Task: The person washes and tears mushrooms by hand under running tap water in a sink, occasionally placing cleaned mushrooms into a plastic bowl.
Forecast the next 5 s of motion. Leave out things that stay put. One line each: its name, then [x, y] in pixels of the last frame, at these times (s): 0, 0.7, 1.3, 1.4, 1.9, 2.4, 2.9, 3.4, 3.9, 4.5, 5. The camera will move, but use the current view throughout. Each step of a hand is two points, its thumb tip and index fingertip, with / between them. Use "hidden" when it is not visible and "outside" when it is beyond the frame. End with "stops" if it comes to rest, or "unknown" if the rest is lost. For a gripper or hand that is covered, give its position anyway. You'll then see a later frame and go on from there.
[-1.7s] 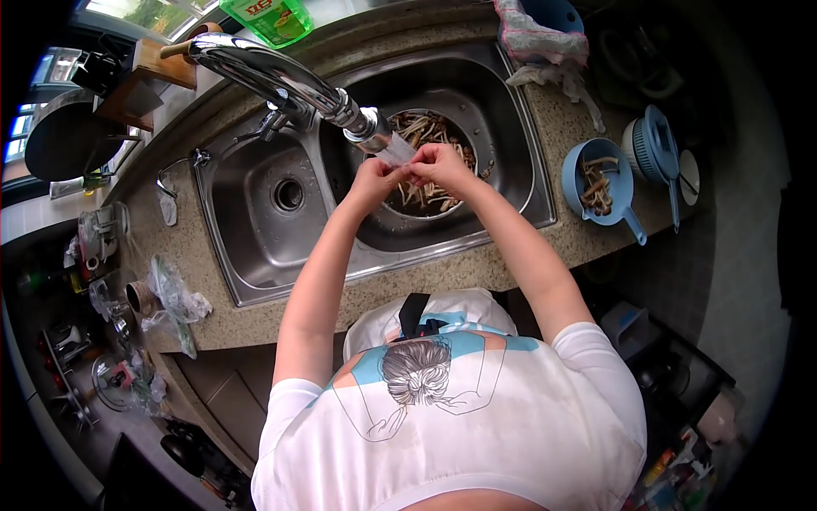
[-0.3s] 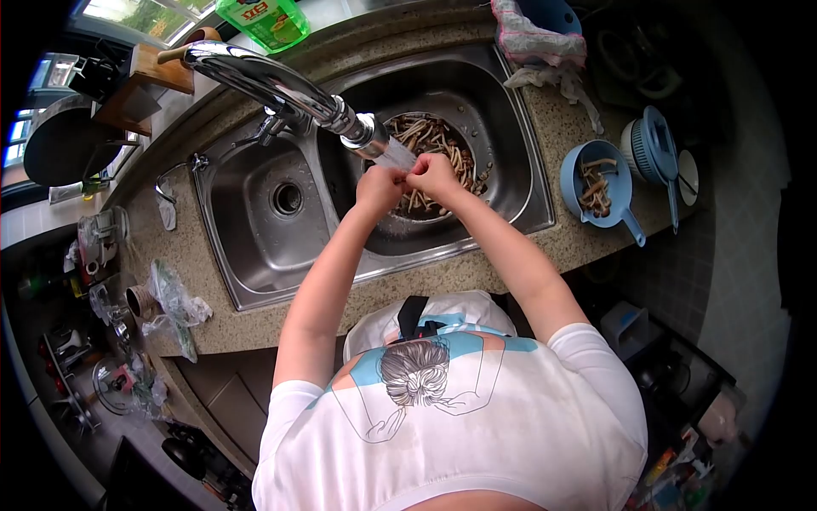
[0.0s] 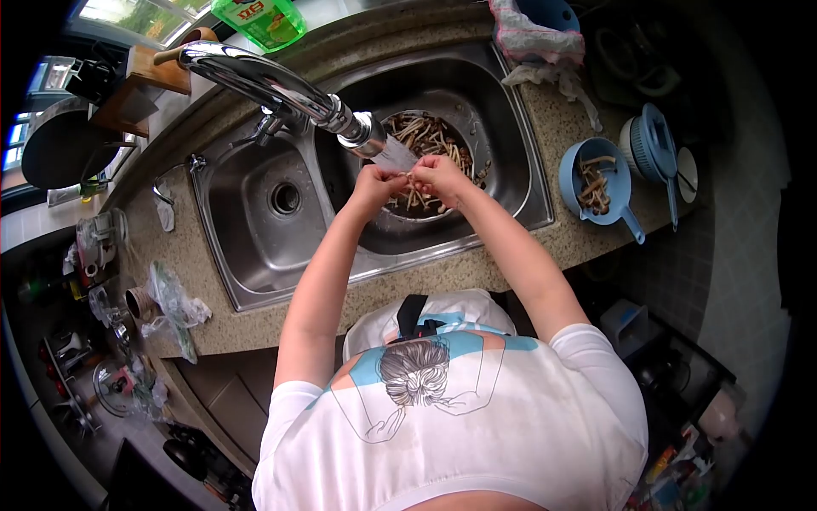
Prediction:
bunch of long-stemmed mushrooms: [401, 176] [403, 176] [398, 184] [398, 183] [394, 181] [382, 181] [386, 184] [391, 189] [376, 182] [360, 174] [389, 177]
left hand: [406, 179]/[409, 177] [406, 170]/[406, 173] [399, 176]/[400, 184] [397, 174]/[399, 182] [397, 169]/[398, 176] [381, 169]/[381, 174] [389, 173]/[390, 179] [394, 181]/[391, 187] [402, 150]/[405, 155] [361, 159]/[357, 168] [405, 175]/[398, 178]
right hand: [413, 174]/[414, 173] [408, 178]/[411, 177] [433, 179]/[434, 177] [455, 190]/[454, 184] [412, 174]/[411, 172] [397, 170]/[400, 168] [394, 184]/[397, 176] [402, 176]/[404, 183] [480, 205]/[480, 203] [392, 200]/[396, 194] [400, 164]/[402, 171]

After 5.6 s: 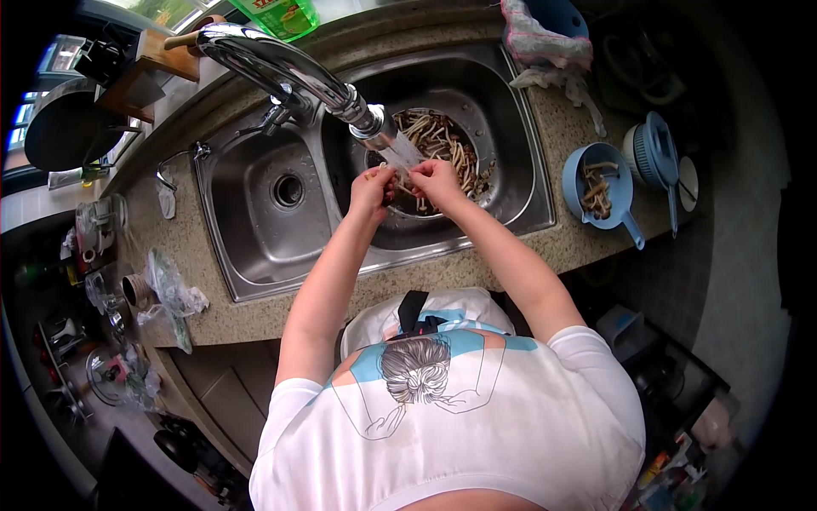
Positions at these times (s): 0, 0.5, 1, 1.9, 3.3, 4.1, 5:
bunch of long-stemmed mushrooms: [393, 176] [402, 169] [396, 165] [363, 165] [396, 170] [400, 183] hidden
left hand: [395, 167]/[392, 173] [403, 172]/[401, 163] [396, 167]/[390, 164] [375, 160]/[373, 165] [401, 175]/[399, 166] [404, 188]/[403, 181] [392, 141]/[395, 142]
right hand: [409, 173]/[409, 175] [411, 174]/[414, 174] [426, 175]/[431, 175] [411, 193]/[414, 190] [409, 174]/[411, 171] [408, 181]/[415, 184] [421, 151]/[421, 148]

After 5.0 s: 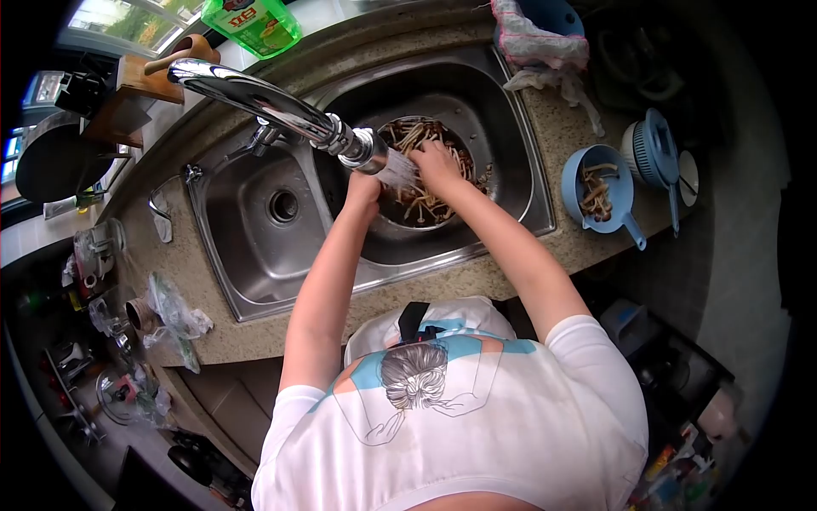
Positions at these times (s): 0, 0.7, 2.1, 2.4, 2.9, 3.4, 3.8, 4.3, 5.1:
bunch of long-stemmed mushrooms: hidden hidden [406, 170] [403, 178] [397, 195] [388, 199] [391, 210] [387, 207] [372, 197]
left hand: [384, 156]/[387, 156] [405, 182]/[394, 164] [406, 166]/[403, 164] [398, 162]/[400, 160] [412, 194]/[406, 178] [397, 187]/[394, 179] [408, 203]/[406, 204] [399, 195]/[399, 190] [371, 175]/[372, 178]
right hand: [415, 163]/[415, 159] [410, 174]/[407, 168] [415, 163]/[417, 157] [427, 163]/[427, 158] [420, 182]/[417, 172] [424, 179]/[423, 173] [417, 195]/[410, 191] [440, 186]/[433, 178] [377, 183]/[371, 171]

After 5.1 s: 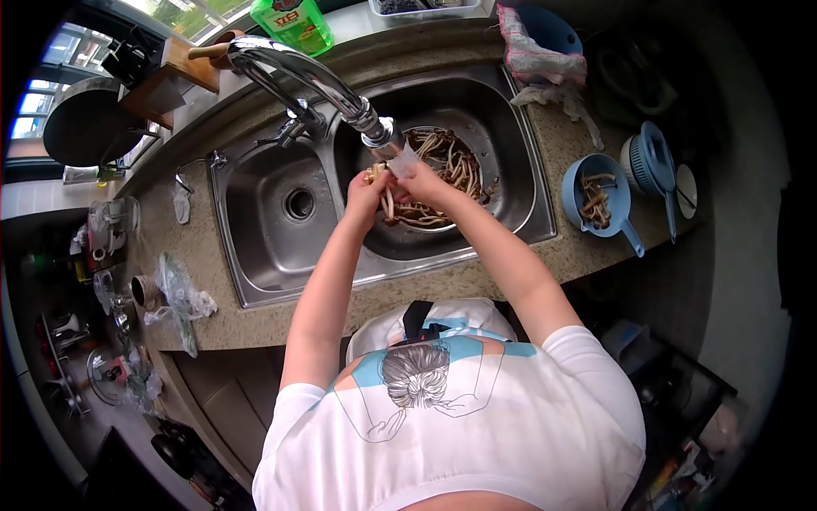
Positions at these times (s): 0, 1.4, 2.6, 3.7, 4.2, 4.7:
bunch of long-stemmed mushrooms: [386, 192] [390, 192] [405, 196] [390, 200] stops
left hand: [387, 171]/[387, 174] [391, 167]/[398, 168] [409, 185]/[409, 176] [387, 172]/[399, 184] [396, 172]/[402, 191] [399, 170]/[408, 185]
right hand: [392, 179]/[387, 169] [394, 178]/[394, 165] [409, 170]/[404, 169] [395, 175]/[394, 169] [408, 182]/[415, 175] [404, 178]/[409, 175]

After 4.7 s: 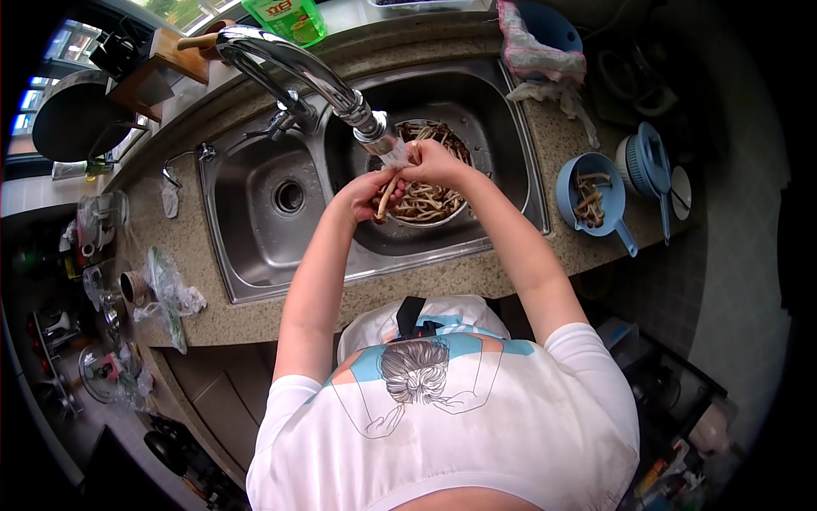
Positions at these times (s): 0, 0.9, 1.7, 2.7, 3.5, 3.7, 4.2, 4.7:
bunch of long-stemmed mushrooms: [387, 193] [388, 183] [389, 174] [390, 179] [395, 174] [397, 173] [399, 169] [402, 162]
left hand: [392, 164]/[401, 180] [396, 174]/[398, 177] [401, 187]/[401, 182] [393, 178]/[394, 180] [397, 185]/[396, 185] [398, 185]/[398, 183] [399, 178]/[401, 180] [396, 145]/[400, 135]
right hand: [397, 172]/[401, 170] [411, 175]/[407, 172] [411, 172]/[415, 168] [413, 162]/[412, 160] [420, 162]/[418, 163] [413, 165]/[412, 167] [431, 145]/[430, 150] [430, 160]/[430, 162]

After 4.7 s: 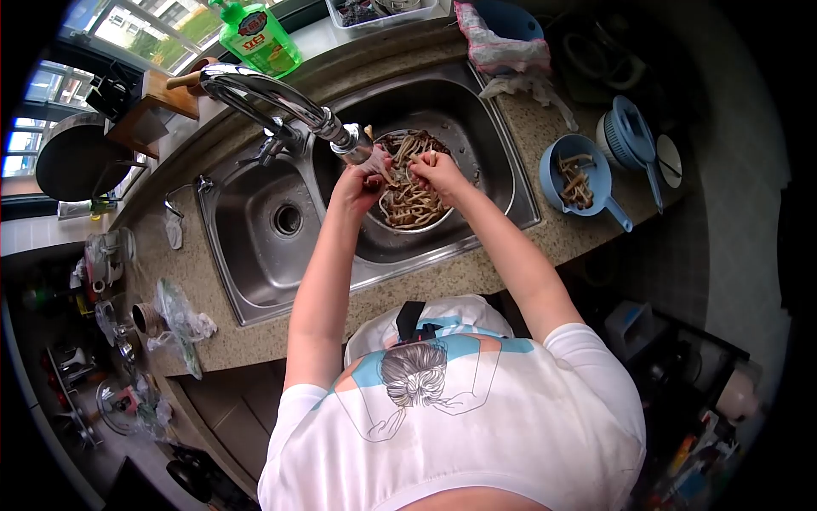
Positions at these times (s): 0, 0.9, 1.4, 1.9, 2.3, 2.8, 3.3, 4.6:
bunch of long-stemmed mushrooms: [387, 172] [379, 165] [430, 182] [577, 178] stops
left hand: [375, 155]/[378, 146] [363, 150]/[364, 138] [416, 177]/[420, 178] [592, 159]/[592, 165] [562, 153]/[565, 154] [373, 158]/[374, 153] [361, 211]/[364, 206] [369, 180]/[381, 181]
right hand: [410, 166]/[411, 168] [404, 167]/[403, 168] [463, 167]/[459, 169] [602, 169]/[596, 161] [612, 183]/[609, 172] [408, 177]/[400, 175] [388, 202]/[383, 199] [390, 178]/[387, 177]

